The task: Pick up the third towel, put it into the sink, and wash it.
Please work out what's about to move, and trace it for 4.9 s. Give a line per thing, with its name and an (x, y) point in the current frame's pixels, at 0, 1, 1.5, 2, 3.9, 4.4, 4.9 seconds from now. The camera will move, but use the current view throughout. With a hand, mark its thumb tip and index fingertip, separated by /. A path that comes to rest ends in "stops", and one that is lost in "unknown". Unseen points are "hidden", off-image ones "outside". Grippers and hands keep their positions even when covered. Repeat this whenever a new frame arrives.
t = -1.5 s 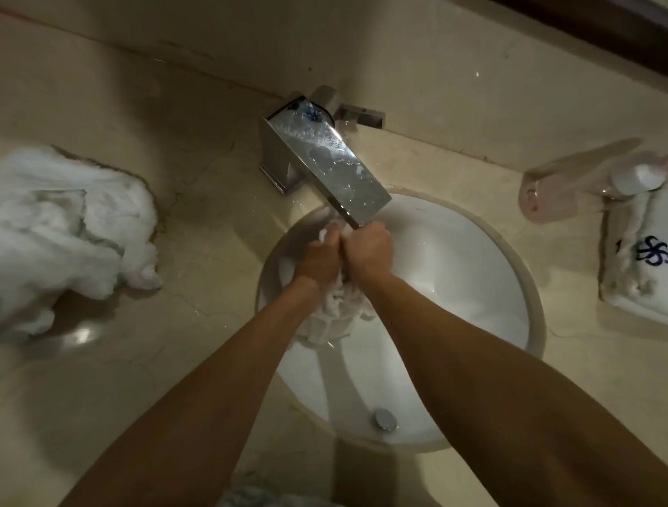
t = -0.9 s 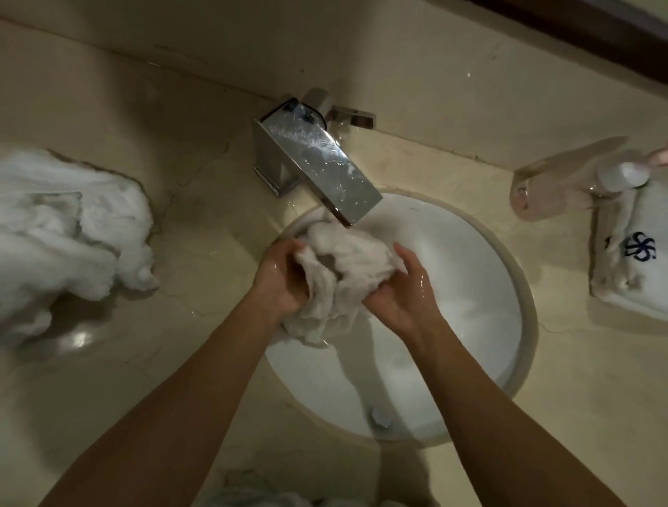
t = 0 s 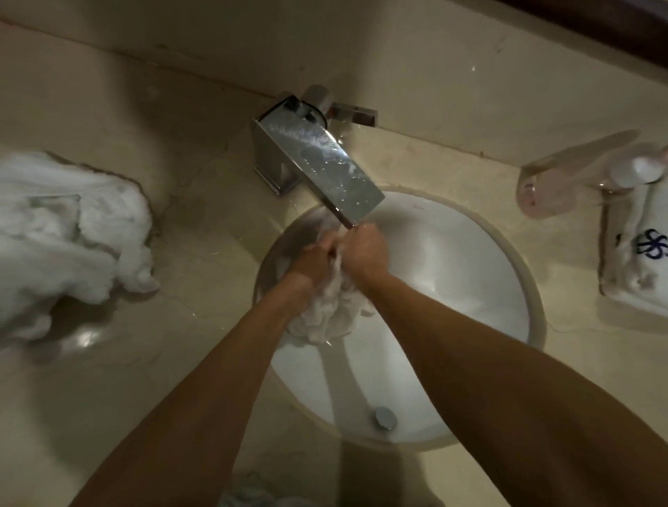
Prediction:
white towel with red logo: (332, 298) (347, 291) (334, 301) (331, 307) (387, 305) (365, 309) (338, 306)
left hand: (329, 227)/(343, 250) (317, 244)/(340, 258) (332, 223)/(349, 236) (327, 222)/(345, 242) (309, 311)/(315, 290) (326, 257)/(351, 272) (332, 225)/(346, 249)
right hand: (343, 225)/(345, 240) (398, 271)/(382, 263) (336, 226)/(338, 240) (334, 217)/(335, 229) (456, 271)/(458, 268) (404, 304)/(389, 306) (350, 219)/(342, 231)

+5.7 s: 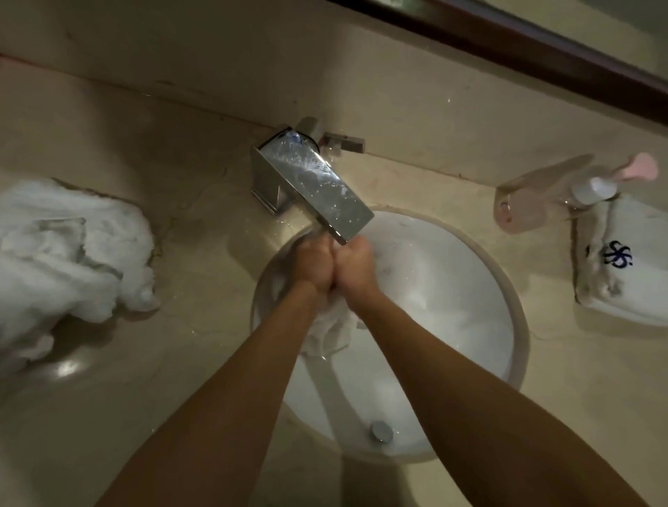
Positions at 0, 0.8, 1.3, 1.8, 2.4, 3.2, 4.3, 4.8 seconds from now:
white towel with red logo: (330, 319) (349, 318) (338, 281) (323, 302) (326, 306) (337, 309) (323, 317) (323, 318)
left hand: (329, 234)/(345, 242) (318, 290)/(349, 296) (323, 260)/(326, 254) (312, 246)/(325, 256) (308, 266)/(320, 277) (335, 264)/(335, 282) (316, 253)/(333, 269) (312, 252)/(329, 266)
right hand: (332, 237)/(327, 243) (374, 294)/(353, 305) (362, 264)/(349, 258) (322, 245)/(316, 267) (313, 282)/(310, 303) (361, 264)/(346, 275) (330, 257)/(327, 280) (330, 255)/(319, 276)

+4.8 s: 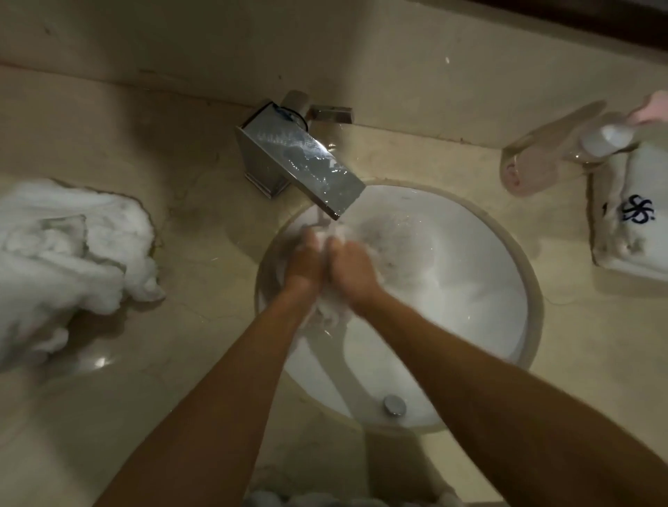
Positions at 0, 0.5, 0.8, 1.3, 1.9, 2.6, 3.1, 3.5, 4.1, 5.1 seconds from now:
white towel with red logo: (329, 298) (329, 289) (336, 290) (333, 284) (336, 285) (343, 302) (326, 294) (324, 295) (330, 281) (330, 290)
left hand: (313, 233)/(332, 247) (318, 264)/(319, 263) (314, 255)/(331, 271) (315, 228)/(326, 238) (328, 231)/(344, 248) (318, 251)/(344, 277) (312, 234)/(326, 252) (323, 232)/(337, 250) (300, 262)/(301, 258) (306, 241)/(325, 250)
right hand: (330, 234)/(321, 257) (345, 290)/(335, 281) (355, 248)/(332, 258) (337, 222)/(325, 243) (337, 224)/(326, 241) (360, 278)/(347, 289) (317, 218)/(313, 253) (330, 225)/(317, 250) (339, 252)/(333, 238) (332, 226)/(326, 245)

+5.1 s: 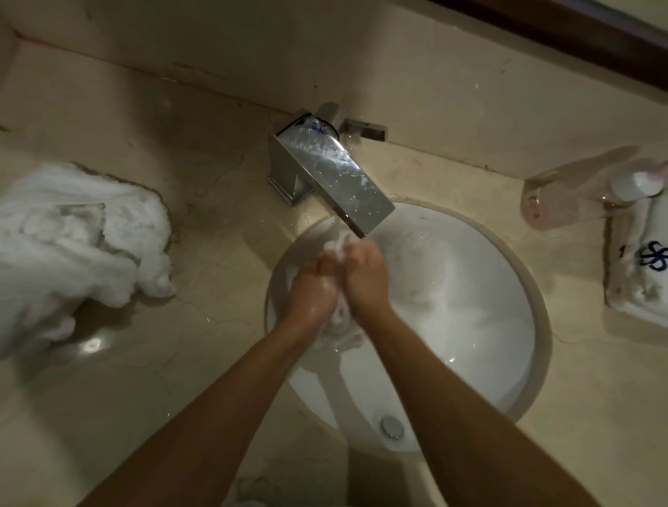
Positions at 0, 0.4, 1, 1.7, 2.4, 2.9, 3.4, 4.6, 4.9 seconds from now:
white towel with red logo: (340, 303) (342, 305) (345, 308) (350, 307) (359, 301) (343, 300) (344, 322) (344, 297) (351, 302)

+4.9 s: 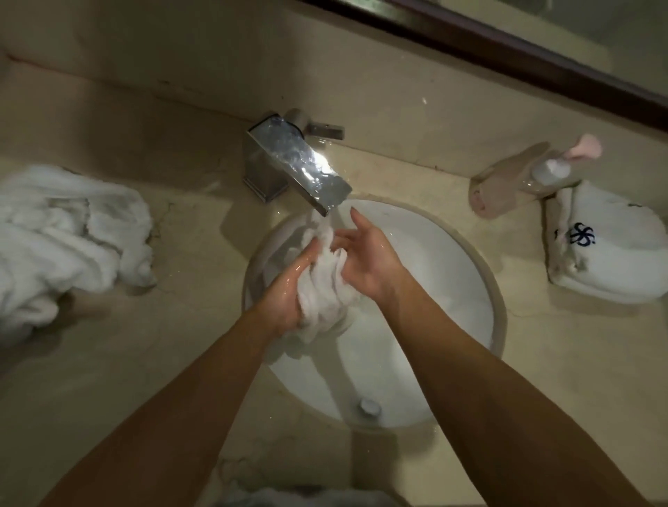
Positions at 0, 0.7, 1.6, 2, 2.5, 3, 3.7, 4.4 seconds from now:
white towel with red logo: (324, 287) (373, 285) (398, 283) (348, 274) (318, 268) (297, 261) (306, 276) (312, 275)
left hand: (323, 244)/(340, 255) (344, 245)/(363, 245) (417, 269)/(415, 252) (361, 254)/(351, 235) (319, 239)/(302, 234) (309, 263)/(289, 271) (300, 296)/(288, 291) (310, 268)/(306, 260)
right hand: (339, 213)/(326, 234) (378, 309)/(370, 285) (395, 289)/(387, 272) (347, 245)/(342, 245) (307, 237)/(333, 215) (290, 228)/(288, 232) (312, 242)/(302, 249) (319, 248)/(305, 253)

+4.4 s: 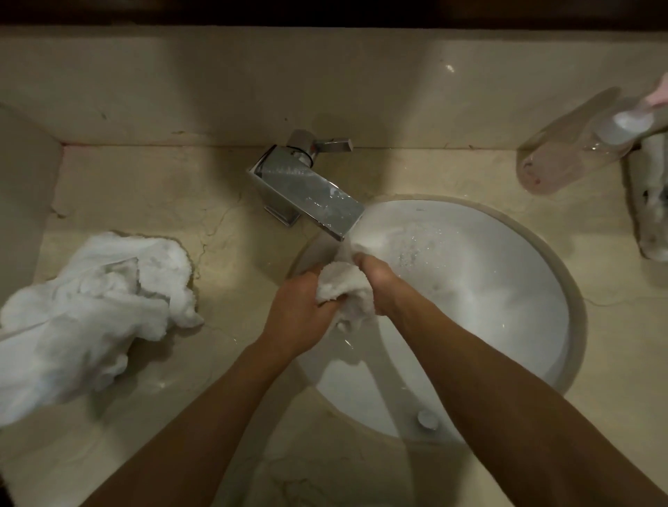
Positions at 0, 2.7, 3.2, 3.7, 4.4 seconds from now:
left hand: (340, 288)/(337, 278) (344, 252)/(352, 256) unknown
right hand: (351, 259)/(338, 267) (368, 247)/(354, 258) unknown

